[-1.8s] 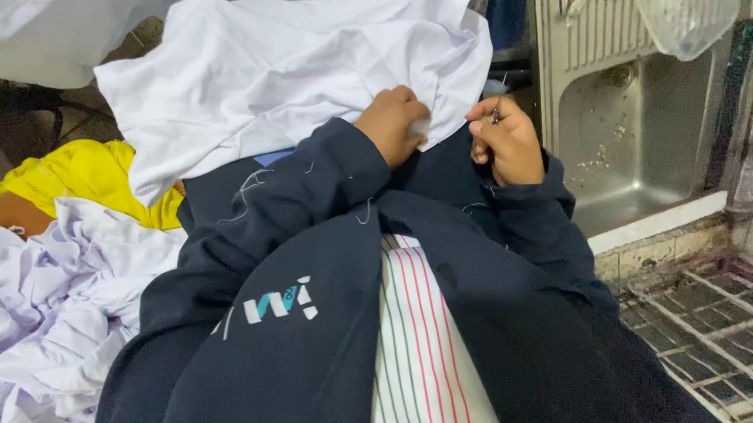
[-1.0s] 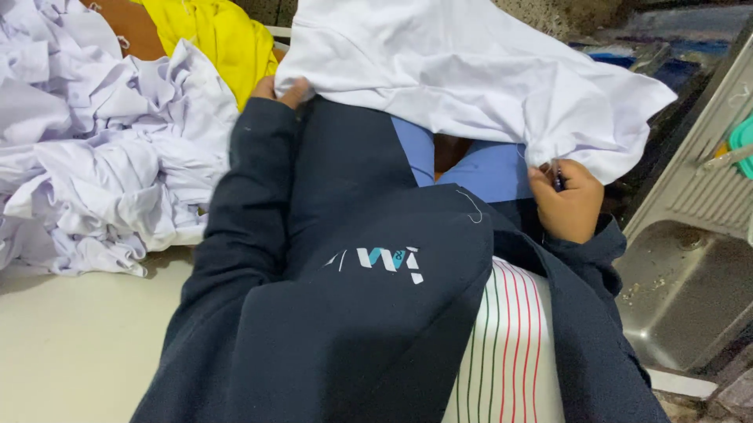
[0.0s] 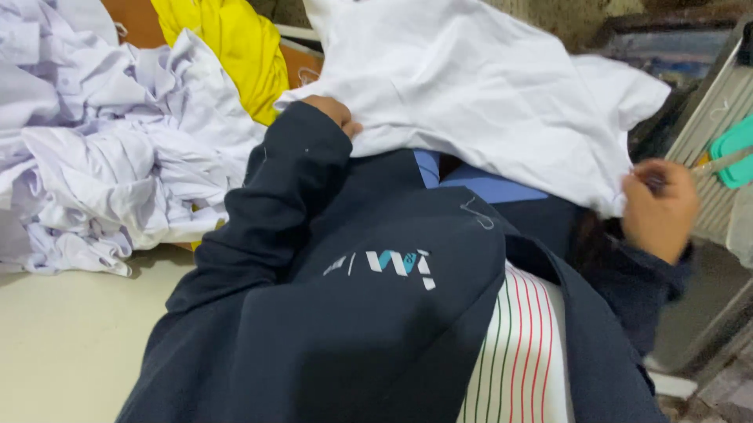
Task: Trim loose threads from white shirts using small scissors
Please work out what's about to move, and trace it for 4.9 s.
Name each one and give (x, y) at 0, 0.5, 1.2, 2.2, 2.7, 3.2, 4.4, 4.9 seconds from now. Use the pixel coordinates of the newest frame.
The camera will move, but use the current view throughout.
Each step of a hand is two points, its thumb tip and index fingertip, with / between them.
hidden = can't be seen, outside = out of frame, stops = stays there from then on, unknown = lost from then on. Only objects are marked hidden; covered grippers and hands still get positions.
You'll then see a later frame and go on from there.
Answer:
white polo shirt: (482, 100) (482, 92) (477, 87) (475, 78) (483, 76) (487, 79) (448, 74) (419, 74)
small dark-handled thread snips: (659, 182) (506, 176) (506, 162) (503, 159) (501, 157) (502, 159) (346, 125) (344, 138)
left hand: (361, 126)/(341, 130) (374, 111)/(343, 32) (394, 110)/(354, 81) (317, 50)/(310, 55) (350, 65)/(337, 43) (378, 64)/(377, 27) (332, 114)/(326, 128) (303, 106)/(314, 118)
right hand: (631, 180)/(637, 170) (485, 188)/(485, 188) (495, 170)/(485, 170) (491, 168)/(481, 168) (490, 163)/(480, 165) (490, 165)/(480, 167) (346, 101)/(338, 148) (339, 127)/(347, 160)

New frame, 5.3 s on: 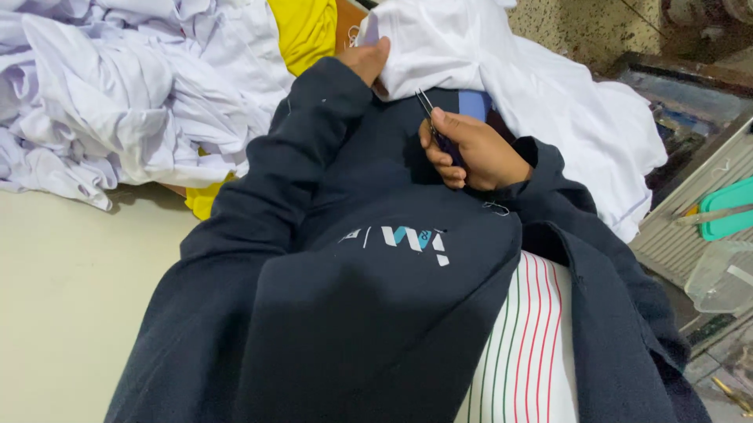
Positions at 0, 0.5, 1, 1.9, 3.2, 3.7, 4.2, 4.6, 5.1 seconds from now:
white polo shirt: (524, 82) (523, 81) (530, 79) (540, 90) (659, 172) (639, 250) (659, 136) (495, 153) (494, 141)
small dark-handled thread snips: (434, 121) (438, 129) (435, 142) (442, 118) hidden hidden hidden (647, 312) (600, 187)
left hand: (384, 41)/(383, 76) (394, 84)/(388, 87) (388, 40)/(386, 54) (434, 118)/(416, 116) (523, 104)/(548, 25) (578, 133)/(577, 117) outside (340, 163)/(335, 153) (456, 224)/(463, 218)
right hand: (433, 109)/(425, 145) (439, 119)/(429, 151) (438, 136)/(430, 166) (450, 119)/(445, 149) unknown

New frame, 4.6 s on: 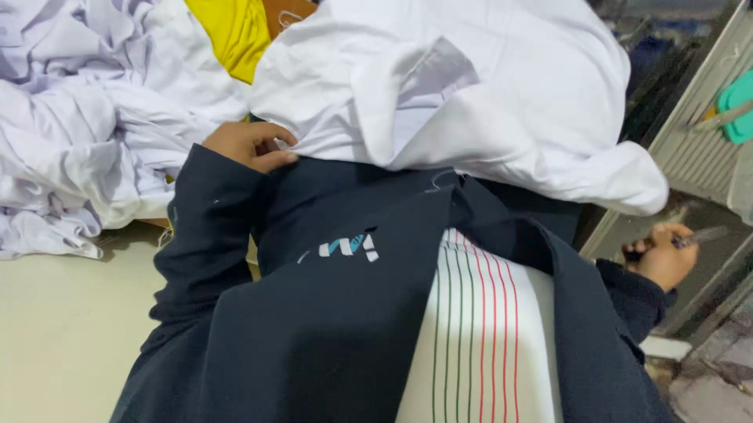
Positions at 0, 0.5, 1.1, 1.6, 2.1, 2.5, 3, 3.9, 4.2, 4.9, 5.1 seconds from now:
white polo shirt: (459, 100) (448, 84) (446, 67) (448, 69) (445, 65) (452, 66) (479, 76) (477, 82) (477, 83) (471, 81) (471, 81)
small dark-handled thread snips: (685, 240) (572, 97) (442, 111) (443, 113) (440, 115) (440, 115) (442, 113) stops
left hand: (298, 151)/(293, 144) (434, 185)/(440, 178) (298, 79)/(283, 68) (328, 73)/(310, 59) (359, 52)/(331, 72) (344, 58)/(344, 44) (402, 125)/(399, 138) (358, 100)/(359, 40) (345, 78)/(336, 38) (316, 75)/(292, 62) (289, 60)/(267, 31)
right hand: (658, 227)/(667, 231) (517, 109)/(526, 79) (420, 135)/(421, 131) (418, 134)/(422, 138) (415, 134)/(420, 141) (416, 136)/(419, 139) (421, 139)/(420, 132) (423, 137)/(425, 137) stops

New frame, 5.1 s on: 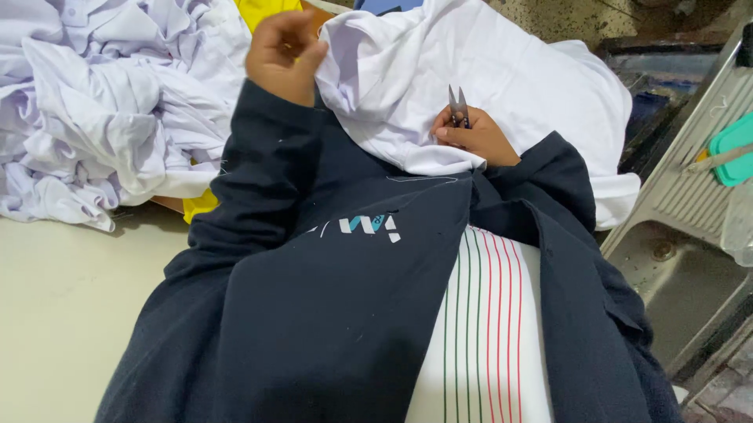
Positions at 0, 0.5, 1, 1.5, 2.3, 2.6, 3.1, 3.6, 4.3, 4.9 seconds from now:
white polo shirt: (482, 82) (472, 81) (470, 79) (496, 119) (460, 93) (439, 90) (439, 85) (456, 89) (438, 88) (440, 82)
small dark-handled thread snips: (459, 112) (458, 111) (491, 110) (632, 196) (527, 112) (514, 80) (462, 136) (461, 146) (460, 150) (464, 141)
left hand: (324, 48)/(310, 18) outside (332, 62)/(323, 55) (446, 133)/(454, 102) (370, 71)/(356, 26) (384, 93)/(380, 75) (363, 87)/(397, 77) (407, 94)/(414, 83) unknown
right hand: (436, 131)/(437, 132) (436, 132)/(436, 131) (473, 130)/(472, 125) (621, 199)/(597, 189) (488, 126)/(485, 108) (462, 90)/(481, 54) (447, 155)/(451, 148) (453, 166)/(446, 165) (453, 172)/(447, 169) (449, 160)/(446, 162)

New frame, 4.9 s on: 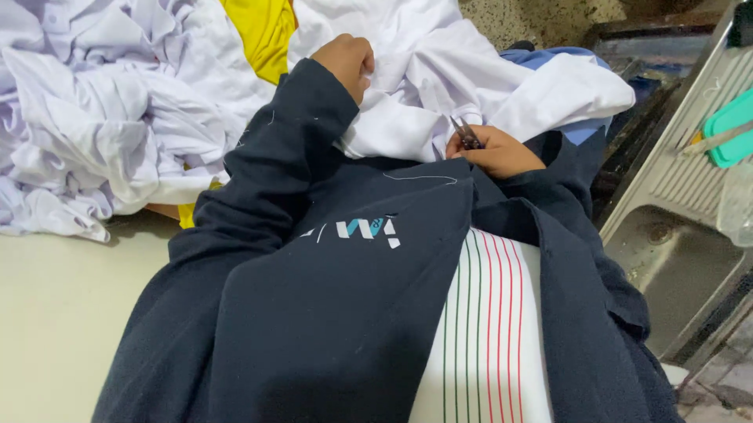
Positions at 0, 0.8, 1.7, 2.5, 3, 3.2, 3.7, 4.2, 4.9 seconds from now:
white polo shirt: (441, 76) (400, 44) (400, 44) (409, 52) (411, 54) (405, 53) (397, 54) (401, 51) (401, 41)
small dark-handled thread snips: (467, 136) (401, 88) (378, 86) (390, 111) (375, 137) (387, 127) (394, 122) (401, 112) (365, 82)
left hand: (365, 80)/(367, 74) (361, 86)/(363, 87) (335, 57)/(336, 67) (294, 19)/(286, 29) (350, 80)/(328, 72) (326, 75)/(324, 74) (273, 46)/(278, 60) (314, 60)/(305, 68) (322, 71)/(322, 81)
right hand: (453, 156)/(449, 158) (390, 103)/(409, 86) (373, 98)/(391, 91) (388, 121)/(389, 108) (376, 147)/(383, 128) (379, 139)/(388, 122) (389, 141)/(395, 122) (394, 129)/(403, 110) (362, 93)/(376, 76)

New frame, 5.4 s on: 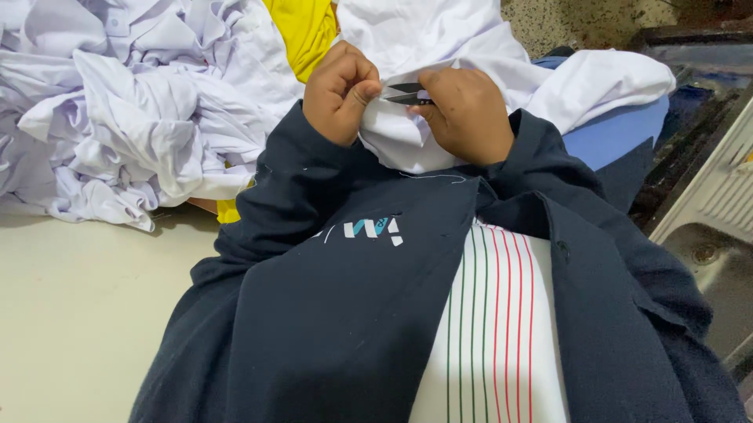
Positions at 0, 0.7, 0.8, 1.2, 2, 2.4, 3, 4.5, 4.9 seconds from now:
white polo shirt: (453, 53) (451, 54) (444, 60) (460, 85) (480, 77) (491, 63) (493, 65) (482, 70) (480, 78)
small dark-handled thread snips: (414, 94) (440, 93) (454, 81) (489, 103) (501, 95) (499, 98) (503, 95) (494, 91) (505, 91)
left hand: (377, 81)/(375, 89) (385, 91)/(384, 101) (407, 125)/(405, 132) (397, 130)/(395, 117) (465, 102)/(467, 94) (482, 82)/(482, 81) (476, 76)/(478, 64) (475, 75)/(465, 72) (479, 101)/(465, 104)
right hand: (411, 106)/(422, 83) (426, 105)/(428, 89) (443, 96)/(443, 102) (458, 116)/(471, 125) (471, 105)/(482, 108) (478, 107)/(488, 116) (473, 109)/(487, 113) (490, 105)/(511, 100) (497, 106)/(517, 101)

